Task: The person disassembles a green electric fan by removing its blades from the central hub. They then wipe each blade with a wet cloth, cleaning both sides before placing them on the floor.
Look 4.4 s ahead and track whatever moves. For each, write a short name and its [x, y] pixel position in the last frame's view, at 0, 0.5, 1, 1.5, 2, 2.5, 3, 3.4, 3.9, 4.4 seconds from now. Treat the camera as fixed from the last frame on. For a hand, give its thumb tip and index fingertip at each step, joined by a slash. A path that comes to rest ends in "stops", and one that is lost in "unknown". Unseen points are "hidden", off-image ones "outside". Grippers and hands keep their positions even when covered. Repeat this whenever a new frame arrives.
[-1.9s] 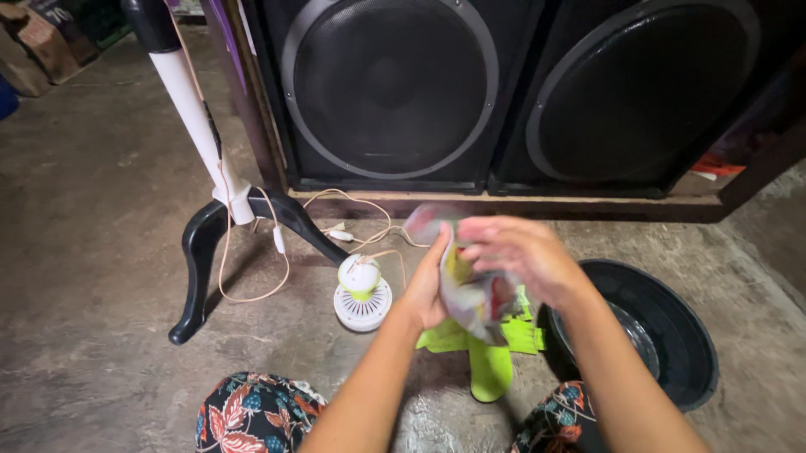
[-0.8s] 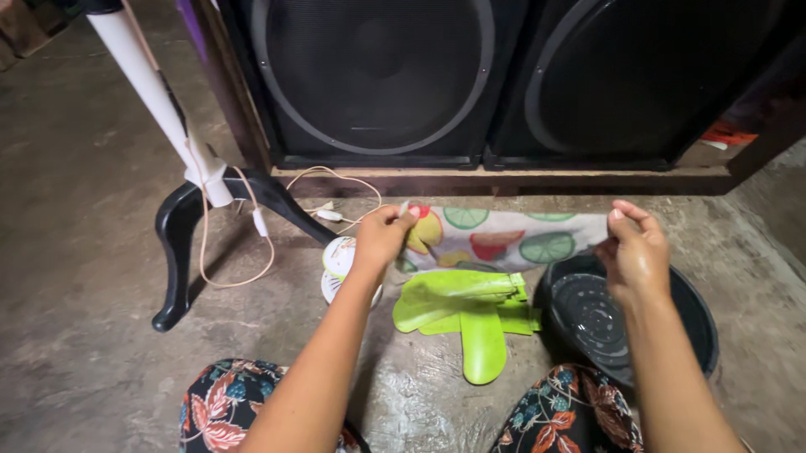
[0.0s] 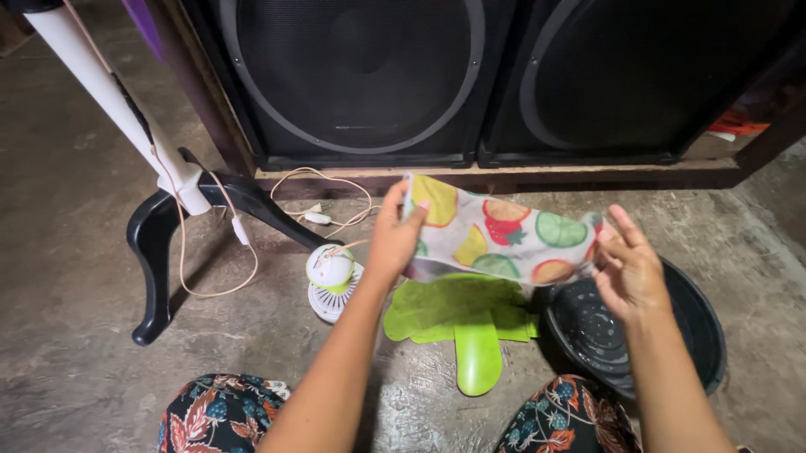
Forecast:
fruit-print cloth: [501, 235] [509, 288] [592, 318] [582, 276] [553, 272] [588, 293] [577, 280] [501, 272] [490, 271] [481, 264]
green fan blade: [451, 299] [451, 299] [451, 299] [451, 299] [451, 299] [442, 281] [448, 263] [394, 322] [318, 182] [299, 124]
black plastic basin: [633, 327] [633, 327] [734, 407] [716, 372] stops
left hand: [426, 208]/[414, 185] [485, 268]/[479, 223] [583, 302]/[574, 252] [590, 266]/[604, 216] [480, 231]/[478, 223] [507, 296]/[499, 260] [509, 243]/[498, 240] [455, 209]/[445, 206] [399, 256]/[394, 256] [423, 260]/[420, 261]
right hand: [603, 238]/[613, 210] [537, 303]/[553, 274] [605, 354]/[611, 340] [618, 295]/[649, 284] [568, 241]/[579, 231] [595, 262]/[598, 251] [567, 252]/[570, 235] [451, 258]/[443, 228] [439, 240]/[459, 203] [424, 227]/[426, 201]

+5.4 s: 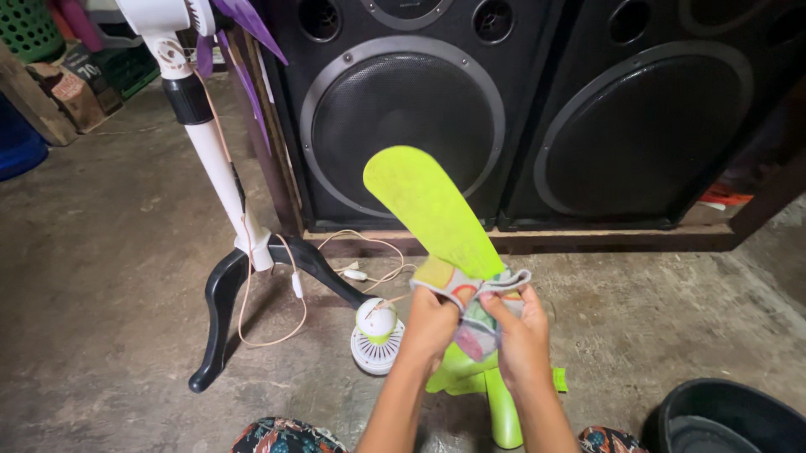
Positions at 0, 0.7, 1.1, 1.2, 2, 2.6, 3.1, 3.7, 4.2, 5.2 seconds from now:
fruit-print cloth: [471, 299] [480, 295] [468, 292] [468, 291] [469, 297] [474, 293] [479, 301] [491, 302] [478, 301] [491, 305]
green fan blade: [435, 216] [468, 198] [455, 189] [434, 193] [433, 201] [524, 189] [473, 194] [461, 210] [466, 215] [444, 232]
left hand: [472, 289]/[468, 267] [481, 296]/[482, 276] [462, 280]/[463, 271] [452, 272]/[451, 269] [462, 294]/[453, 303] [482, 287]/[483, 276] [478, 297]/[465, 311] [469, 300]/[457, 304] [477, 281]/[479, 269] [463, 282]/[473, 279]
right hand: [487, 294]/[495, 277] [501, 293]/[503, 274] [501, 298]/[499, 273] [504, 300]/[503, 272] [508, 293]/[507, 275] [510, 298]/[502, 288] [519, 282]/[512, 259] [551, 285]/[550, 281] [508, 289]/[509, 270] [550, 261]/[553, 254]

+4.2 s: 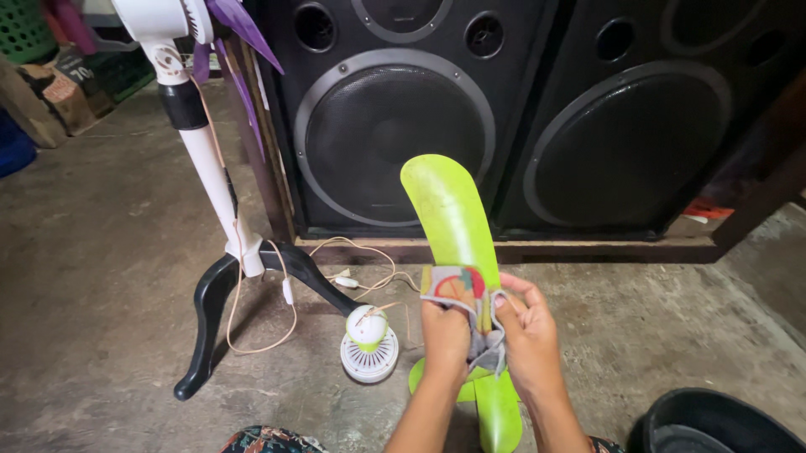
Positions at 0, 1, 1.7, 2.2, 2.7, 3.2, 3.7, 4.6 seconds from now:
fruit-print cloth: [469, 308] [481, 313] [469, 302] [474, 306] [512, 290] [509, 331] [509, 282] [504, 269]
green fan blade: [456, 224] [435, 240] [446, 223] [439, 229] [451, 223] [380, 235] [495, 244] [467, 256]
left hand: [467, 288]/[470, 277] [454, 289]/[464, 287] [461, 297]/[465, 288] [463, 303]/[470, 293] [429, 289]/[431, 285] [394, 265]/[402, 271] [483, 305]/[481, 287] [428, 292]/[441, 277]
right hand: [498, 296]/[498, 278] [538, 268]/[541, 262] [496, 292]/[498, 284] [480, 303]/[501, 273] [543, 265]/[541, 258] [567, 297]/[559, 286] [536, 268]/[526, 257] [519, 250]/[516, 229]

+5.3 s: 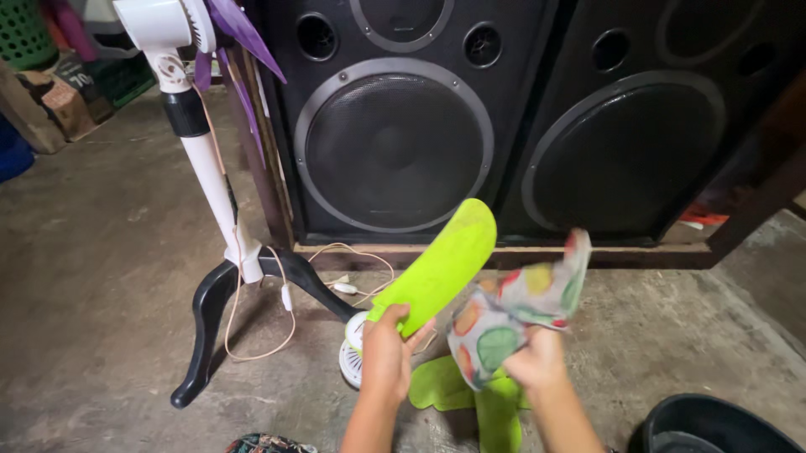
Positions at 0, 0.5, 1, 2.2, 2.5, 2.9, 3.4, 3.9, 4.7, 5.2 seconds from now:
fruit-print cloth: [516, 312] [488, 302] [533, 293] [538, 296] [528, 305] [525, 312] [531, 311] [534, 309] [512, 294] [524, 287]
green fan blade: [438, 271] [473, 254] [459, 292] [464, 280] [466, 275] [473, 281] [472, 280] [475, 279] [466, 305] [477, 329]
left hand: [403, 305]/[409, 295] [448, 305]/[445, 292] [416, 328]/[418, 312] [418, 312]/[420, 303] [420, 309]/[425, 297] [428, 313]/[435, 307] [425, 312]/[431, 307] [426, 306]/[427, 292] [475, 320]/[457, 322] [461, 320]/[457, 319]
right hand: [541, 280]/[512, 269] [475, 302]/[480, 299] [528, 269]/[521, 259] [542, 272]/[528, 266] [544, 273]/[529, 263] [525, 284]/[518, 266] [526, 285]/[519, 268] [524, 296]/[514, 263] [505, 304]/[500, 284] [504, 292]/[502, 279]

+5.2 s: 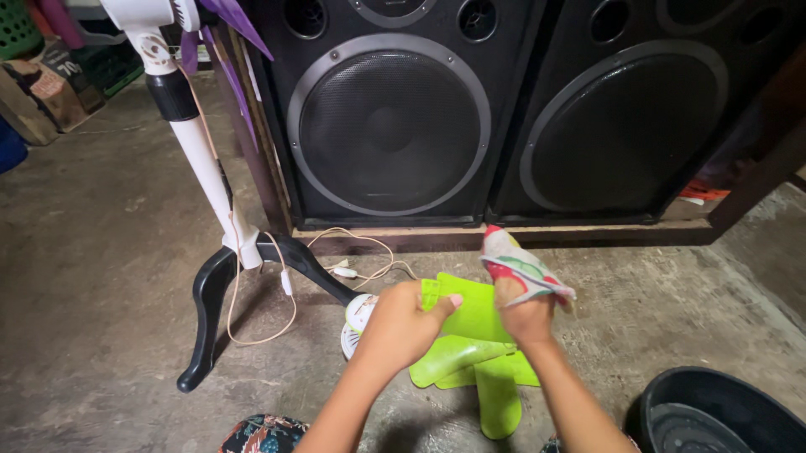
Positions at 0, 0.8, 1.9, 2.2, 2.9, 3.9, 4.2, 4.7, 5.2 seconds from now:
fruit-print cloth: [521, 267] [498, 275] [542, 269] [513, 267] [551, 263] [547, 260] [548, 262] [544, 263] [538, 262]
green fan blade: [472, 308] [463, 309] [445, 291] [454, 296] [444, 284] [449, 287] [454, 290] stops
left hand: [456, 300]/[452, 299] [439, 297]/[429, 303] [392, 271]/[399, 271] [422, 277]/[427, 280] [389, 267]/[398, 269] [400, 277]/[410, 280] [410, 278]/[420, 281] [411, 274]/[419, 280] [417, 280]/[423, 285]
right hand: [501, 272]/[499, 259] [483, 282]/[476, 279] [511, 277]/[506, 267] [483, 279]/[481, 273] [523, 274]/[515, 260] [521, 260]/[521, 249] [525, 267]/[526, 249] [521, 269]/[520, 247] [515, 272]/[517, 251]

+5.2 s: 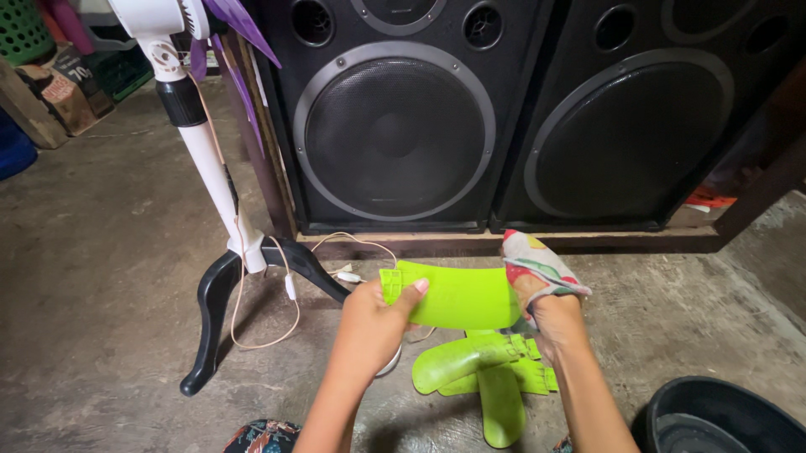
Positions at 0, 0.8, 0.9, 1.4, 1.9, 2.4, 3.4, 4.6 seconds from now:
fruit-print cloth: [542, 267] [545, 278] [541, 282] [539, 293] [540, 280] [536, 291] [516, 294] [512, 304]
green fan blade: [460, 296] [454, 292] [453, 293] [467, 290] [466, 279] [460, 295] [458, 293] [467, 291]
left hand: [421, 284]/[427, 289] [406, 284]/[414, 288] [408, 284]/[417, 287] [425, 295]/[432, 295] [433, 298]/[442, 294] [427, 310]/[436, 308] stops
right hand: [518, 276]/[520, 255] [525, 286]/[529, 257] [519, 293]/[526, 260] [514, 286]/[527, 258] [511, 270]/[517, 257] [513, 274]/[514, 263] [499, 276]/[498, 270] [500, 288]/[502, 271]

